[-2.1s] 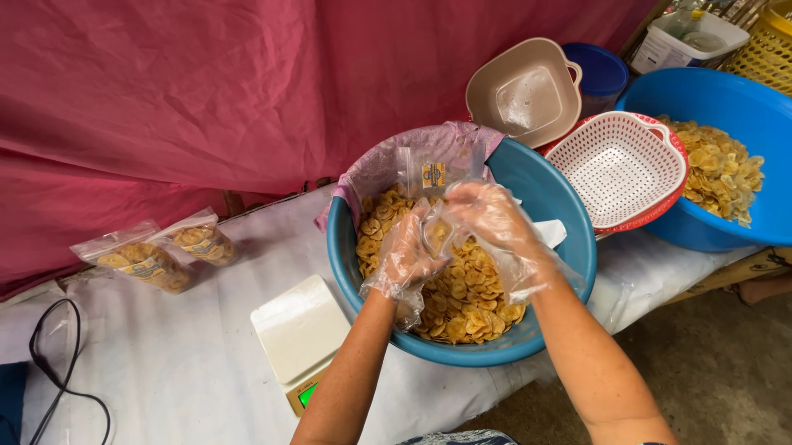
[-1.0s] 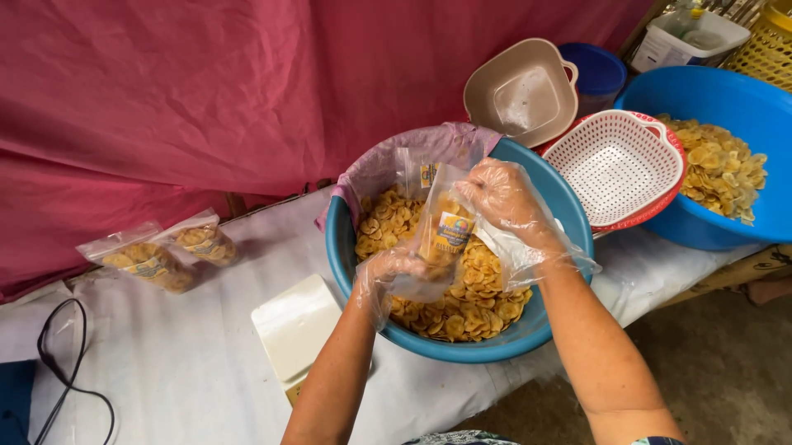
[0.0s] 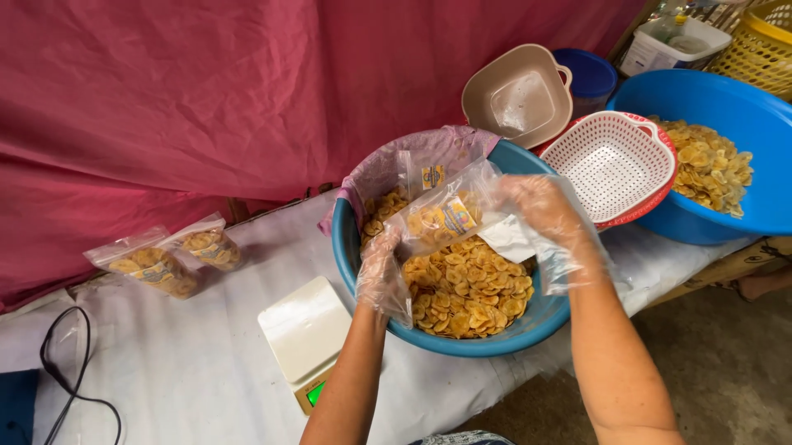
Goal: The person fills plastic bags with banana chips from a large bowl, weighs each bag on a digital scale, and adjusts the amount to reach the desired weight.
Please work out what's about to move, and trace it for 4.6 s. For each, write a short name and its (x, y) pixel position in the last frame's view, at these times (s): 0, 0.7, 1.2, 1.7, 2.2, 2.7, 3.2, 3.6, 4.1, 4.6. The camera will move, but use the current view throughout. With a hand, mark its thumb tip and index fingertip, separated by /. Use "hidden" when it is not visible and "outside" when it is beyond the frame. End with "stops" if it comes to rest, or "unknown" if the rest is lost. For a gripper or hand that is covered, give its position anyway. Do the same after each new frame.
clear labeled pouch of banana chips: (442, 219) (458, 227) (447, 232) (426, 231) (420, 228) (422, 235) (418, 235) (416, 239) (409, 239) (400, 236)
left hand: (397, 228)/(399, 225) (413, 234)/(416, 236) (396, 243)/(389, 236) (432, 261)/(436, 231) (428, 251)/(421, 229) (433, 250)/(421, 213) (422, 247)/(410, 219) (399, 231)/(392, 221) (401, 239)/(401, 235) (376, 233)/(376, 229)
right hand: (499, 202)/(498, 194) (497, 199)/(496, 189) (482, 200)/(475, 193) (453, 189)/(442, 178) (446, 237)/(444, 231) (438, 249)/(428, 238) (477, 305)/(464, 264) (442, 227)/(437, 227) (416, 239)/(411, 235) (419, 252)/(415, 220)

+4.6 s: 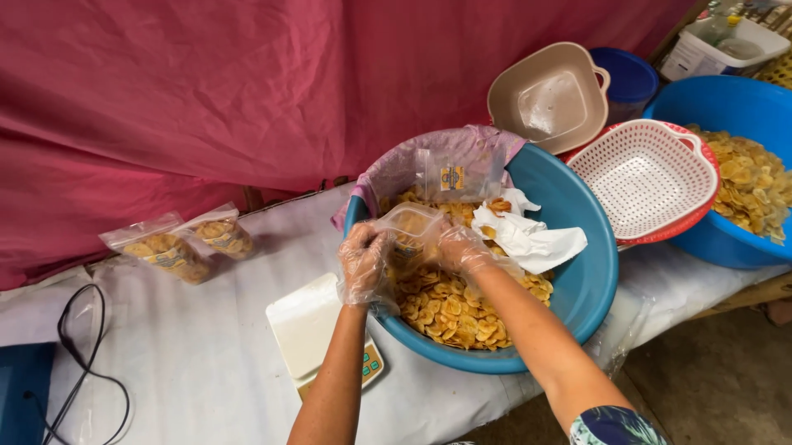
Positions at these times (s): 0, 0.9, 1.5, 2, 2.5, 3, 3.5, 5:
handful of banana chips: hidden (492, 224) (449, 209) (436, 219) hidden hidden hidden hidden
handful of banana chips: hidden hidden hidden hidden hidden hidden (475, 261) (427, 208)
left hand: (386, 237)/(385, 232) (401, 239)/(403, 236) (403, 237)/(405, 231) (402, 238)/(403, 234) (389, 233)/(392, 230) (383, 230)/(387, 226) (387, 233)/(388, 231) (398, 236)/(398, 233)
right hand: (429, 254)/(426, 221) (482, 224)/(477, 219) (443, 221)/(441, 205) (449, 218)/(435, 206) (441, 198)/(436, 192) (478, 299)/(449, 253) (478, 271)/(469, 254) (430, 206)/(420, 206)

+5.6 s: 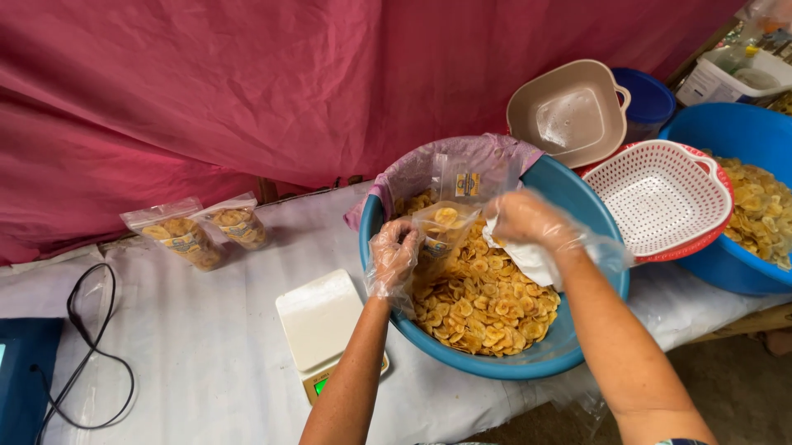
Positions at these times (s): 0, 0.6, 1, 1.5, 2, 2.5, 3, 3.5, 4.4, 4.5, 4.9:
clear labeled pouch of banana chips: (439, 236) (446, 223) (459, 222) (477, 200) (481, 195) (471, 199) (453, 221) (415, 212) (306, 309) (305, 309) (298, 314)
left hand: (415, 230)/(416, 229) (424, 230)/(427, 229) (430, 214)/(428, 209) (449, 248)/(450, 238) (477, 263)/(477, 248) (444, 212)/(441, 209) (432, 234)/(438, 230) (388, 235)/(386, 234) (298, 329)/(289, 321) (302, 336)/(289, 314) (351, 380)/(278, 343)
right hand: (495, 222)/(483, 218) (472, 221)/(464, 218) (486, 202)/(482, 204) (517, 187)/(511, 189) (520, 180)/(516, 186) (511, 193)/(504, 187) (478, 217)/(479, 213) (449, 209)/(450, 203) (331, 301)/(326, 293) (336, 306)/(324, 291) (329, 291)/(324, 281)

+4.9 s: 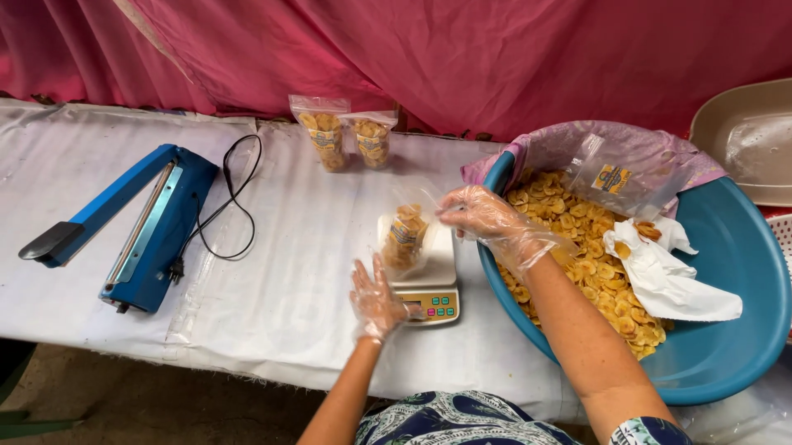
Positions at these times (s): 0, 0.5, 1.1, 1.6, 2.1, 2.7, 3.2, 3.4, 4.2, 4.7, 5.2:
clear labeled pouch of banana chips: (406, 232) (407, 229) (433, 238) (525, 287) (545, 320) (464, 261) (416, 210) (413, 222) stops
left hand: (422, 311)/(373, 252) (429, 317)/(373, 266) (393, 253)/(408, 258) (462, 273)/(469, 269) (494, 277)/(497, 281) (436, 251)/(443, 251) (391, 245)/(387, 214) (399, 238)/(399, 222) (393, 254)/(390, 201) (369, 242)/(362, 217) (372, 234)/(363, 217)
right hand: (442, 223)/(438, 213) (432, 213)/(425, 212) (465, 212)/(456, 206) (581, 242)/(558, 226) (574, 283)/(566, 274) (509, 231)/(502, 217) (446, 197)/(440, 200) (443, 208)/(440, 214) (475, 224)/(469, 200) (557, 215)/(549, 206) (510, 218)/(517, 202)

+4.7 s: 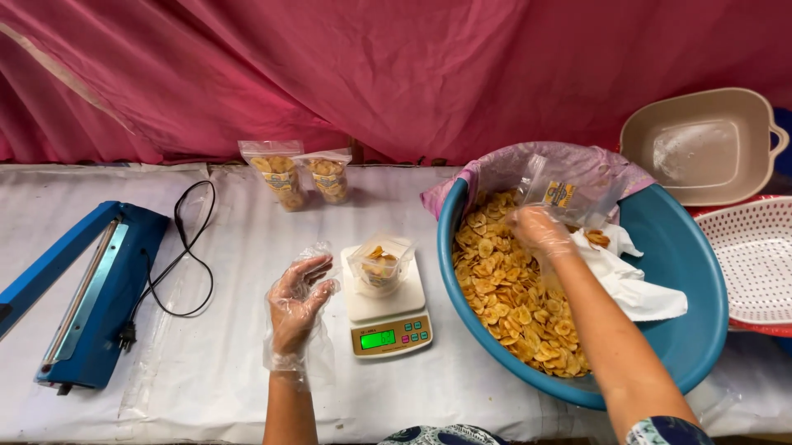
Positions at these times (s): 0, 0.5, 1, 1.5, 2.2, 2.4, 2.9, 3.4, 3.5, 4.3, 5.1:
pinch of banana chips: hidden hidden hidden hidden (481, 263) (473, 245) (383, 221) (381, 249) (381, 249) hidden hidden
left hand: (334, 284)/(324, 258) (336, 276)/(325, 259) (341, 272)/(332, 253) (331, 270)/(326, 257) (319, 274)/(316, 260) (325, 275)/(320, 257) (368, 290)/(344, 238) (362, 288)/(344, 244) (344, 287)/(329, 249) (325, 285)/(319, 266) (333, 270)/(328, 252)
right hand: (515, 231)/(506, 223) (471, 238)/(476, 222) (477, 264)/(472, 250) (479, 286)/(473, 266) (483, 268)/(472, 257) (472, 250)/(465, 242) (383, 225)/(380, 214) (387, 226)/(384, 214) (436, 200)/(433, 193) (481, 293)/(481, 292) (387, 243)/(382, 233)

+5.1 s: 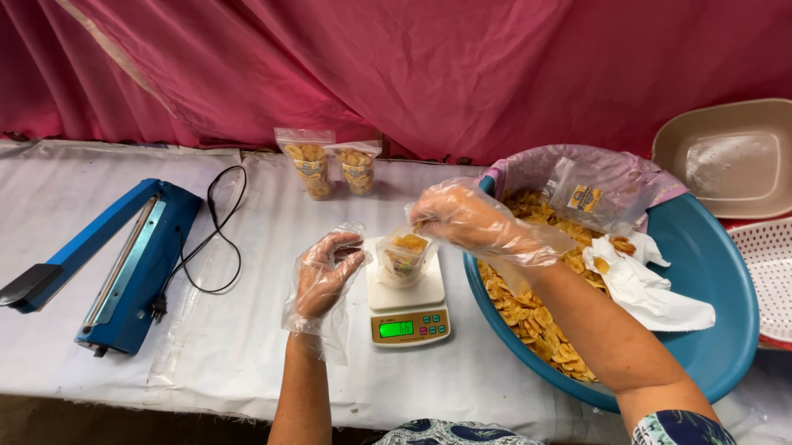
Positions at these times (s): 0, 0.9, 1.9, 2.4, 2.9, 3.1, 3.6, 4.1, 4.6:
clear labeled pouch of banana chips: (403, 257) (403, 257) (403, 257) (403, 257) (403, 257) (403, 257) (403, 257) (406, 254) (461, 371)
pinch of banana chips: hidden hidden (499, 239) (414, 231) (408, 236) hidden hidden hidden hidden
left hand: (363, 255)/(359, 238) (349, 262)/(347, 249) (352, 260)/(351, 247) (370, 259)/(367, 241) (341, 250)/(338, 244) (316, 254)/(314, 257) (328, 261)/(328, 260) (385, 256)/(379, 255) (432, 376)/(426, 373)
right hand: (419, 232)/(414, 222) (489, 270)/(483, 254) (495, 248)/(487, 232) (418, 230)/(409, 214) (460, 211)/(455, 202) (507, 236)/(500, 226) (526, 299)/(515, 286) (432, 250)/(429, 246) (486, 379)/(479, 359)

